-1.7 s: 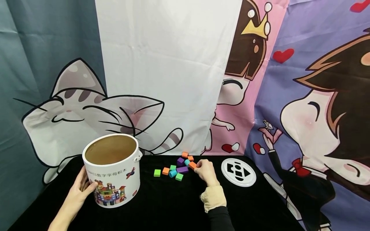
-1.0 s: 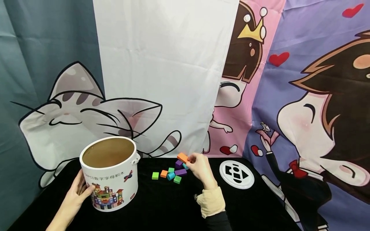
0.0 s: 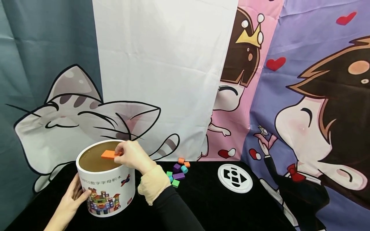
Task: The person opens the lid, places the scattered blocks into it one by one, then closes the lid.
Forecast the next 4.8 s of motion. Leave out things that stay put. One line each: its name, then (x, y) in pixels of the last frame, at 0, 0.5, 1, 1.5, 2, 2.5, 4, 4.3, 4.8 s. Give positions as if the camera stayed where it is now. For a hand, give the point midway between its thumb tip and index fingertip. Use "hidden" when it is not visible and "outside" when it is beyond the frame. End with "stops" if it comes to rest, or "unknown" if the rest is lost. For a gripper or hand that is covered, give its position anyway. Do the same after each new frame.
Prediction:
long orange block: (110, 155) (104, 164) hidden hidden hidden hidden hidden hidden hidden
right hand: (114, 158) (105, 165) (102, 164) (102, 160) (109, 153) (158, 151) (182, 171) (184, 172) (177, 165)

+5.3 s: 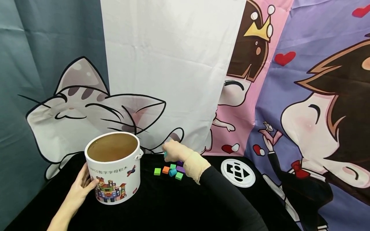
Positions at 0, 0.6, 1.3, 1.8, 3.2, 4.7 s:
teal cylinder block: (165, 154) (128, 150) hidden hidden hidden hidden
right hand: (166, 158) (125, 154) (107, 160) (109, 161) unknown

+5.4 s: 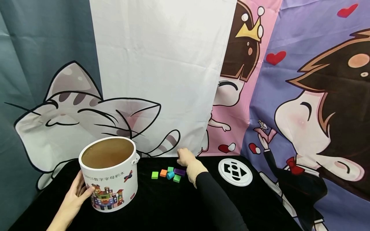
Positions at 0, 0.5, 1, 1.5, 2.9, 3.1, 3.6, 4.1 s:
purple cube block: (179, 160) (167, 143) (137, 142) (113, 150) hidden hidden hidden hidden
right hand: (178, 160) (166, 148) (134, 143) (110, 153) (104, 159) (104, 158) (107, 148) (140, 144)

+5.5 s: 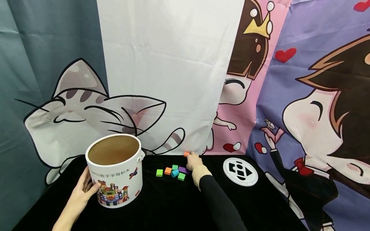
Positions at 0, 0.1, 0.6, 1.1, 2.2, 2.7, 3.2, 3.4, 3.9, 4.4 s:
orange cube block: hidden hidden hidden (171, 149) (112, 150) hidden hidden hidden hidden hidden
right hand: (188, 164) (188, 164) (189, 165) (169, 151) (108, 154) (111, 162) (110, 165) (108, 166) (106, 154) (118, 150)

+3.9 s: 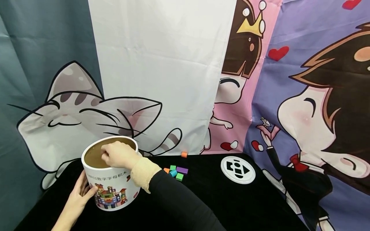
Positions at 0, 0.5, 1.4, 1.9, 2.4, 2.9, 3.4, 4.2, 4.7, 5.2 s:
orange cube block: (184, 154) (184, 154) hidden hidden hidden hidden hidden (150, 138) (117, 142) (106, 152)
right hand: (102, 157) (114, 152) (173, 156) (180, 160) (187, 163) (190, 164) (186, 164) (144, 140) (112, 144) (101, 157)

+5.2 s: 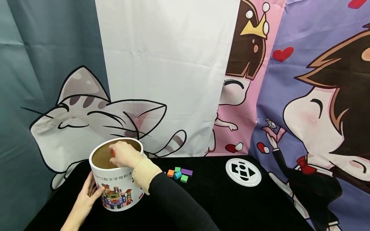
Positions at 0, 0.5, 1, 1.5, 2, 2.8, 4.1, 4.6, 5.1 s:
green cube block: (184, 178) (184, 178) (184, 178) (184, 178) (184, 178) (183, 178) (180, 156) (151, 146) (123, 153)
right hand: (108, 158) (110, 163) (110, 154) (119, 145) (172, 147) (181, 178) (177, 159) (147, 150) (119, 157)

